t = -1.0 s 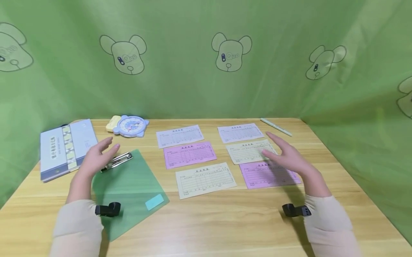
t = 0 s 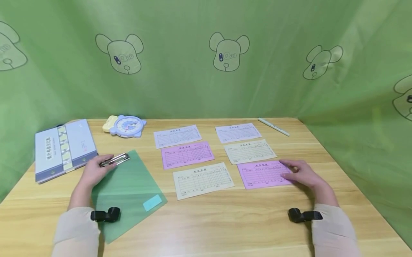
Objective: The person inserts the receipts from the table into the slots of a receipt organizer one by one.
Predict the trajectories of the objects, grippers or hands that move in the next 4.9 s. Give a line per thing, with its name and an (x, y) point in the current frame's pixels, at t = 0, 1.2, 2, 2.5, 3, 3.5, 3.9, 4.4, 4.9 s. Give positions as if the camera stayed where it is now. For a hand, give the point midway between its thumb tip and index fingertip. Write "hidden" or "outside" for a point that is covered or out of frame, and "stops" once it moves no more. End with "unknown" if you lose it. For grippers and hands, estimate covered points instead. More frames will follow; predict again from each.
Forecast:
pink receipt: (268, 174) (267, 176) (258, 161) (202, 154) (157, 169) (137, 179) (126, 181) (123, 178) (123, 177)
right hand: (290, 167) (291, 165) (287, 157) (235, 150) (193, 157) (171, 165) (162, 165) (155, 166) (154, 166)

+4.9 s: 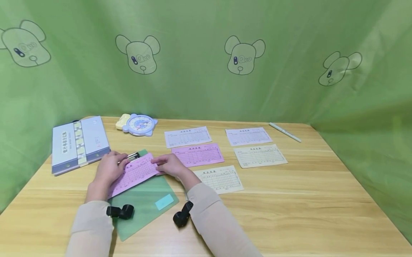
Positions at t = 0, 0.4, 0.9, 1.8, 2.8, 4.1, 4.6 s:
right hand: (165, 165) (167, 163) (165, 162) (162, 160) (165, 157) (236, 152) (244, 165)

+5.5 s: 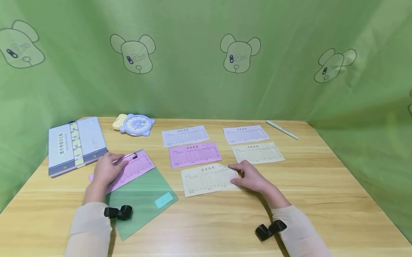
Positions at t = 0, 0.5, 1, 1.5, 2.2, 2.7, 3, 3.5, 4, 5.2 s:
pale yellow receipt: (210, 179) (209, 182) (208, 182) (202, 170) (160, 171) (142, 177) (135, 177) (133, 175) (129, 173) (125, 169)
right hand: (239, 173) (238, 171) (239, 172) (235, 159) (194, 159) (178, 163) (170, 165) (164, 165) (162, 162) (159, 159)

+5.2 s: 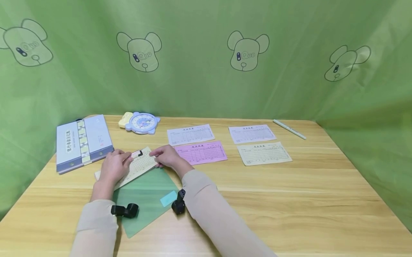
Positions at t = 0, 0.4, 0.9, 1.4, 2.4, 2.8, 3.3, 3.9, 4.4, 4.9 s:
right hand: (164, 158) (163, 158) (170, 157) (195, 147) (265, 133) (287, 135) (289, 145) (287, 148) (290, 148) (297, 153)

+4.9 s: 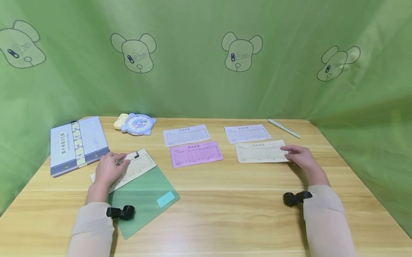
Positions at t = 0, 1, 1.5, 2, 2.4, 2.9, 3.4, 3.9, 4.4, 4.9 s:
pale yellow receipt: (263, 151) (208, 151) (169, 166) (146, 176) (137, 178) (133, 174) (131, 173) (130, 173) (129, 172) (128, 169)
right hand: (292, 152) (242, 146) (203, 154) (180, 160) (170, 162) (164, 163) (162, 161) (163, 161) (161, 160) (161, 157)

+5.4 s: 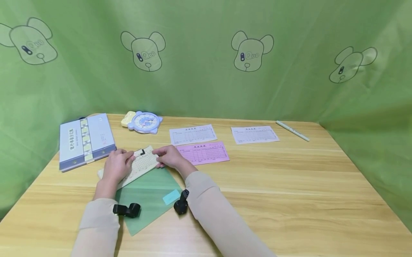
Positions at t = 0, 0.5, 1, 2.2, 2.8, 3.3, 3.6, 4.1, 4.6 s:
pink receipt: (204, 153) (204, 153) (204, 153) (203, 155) (204, 156) (206, 155) (204, 155) (182, 155) (163, 169)
right hand: (165, 156) (174, 153) (206, 142) (229, 148) (231, 148) (234, 149) (233, 149) (214, 146) (196, 156)

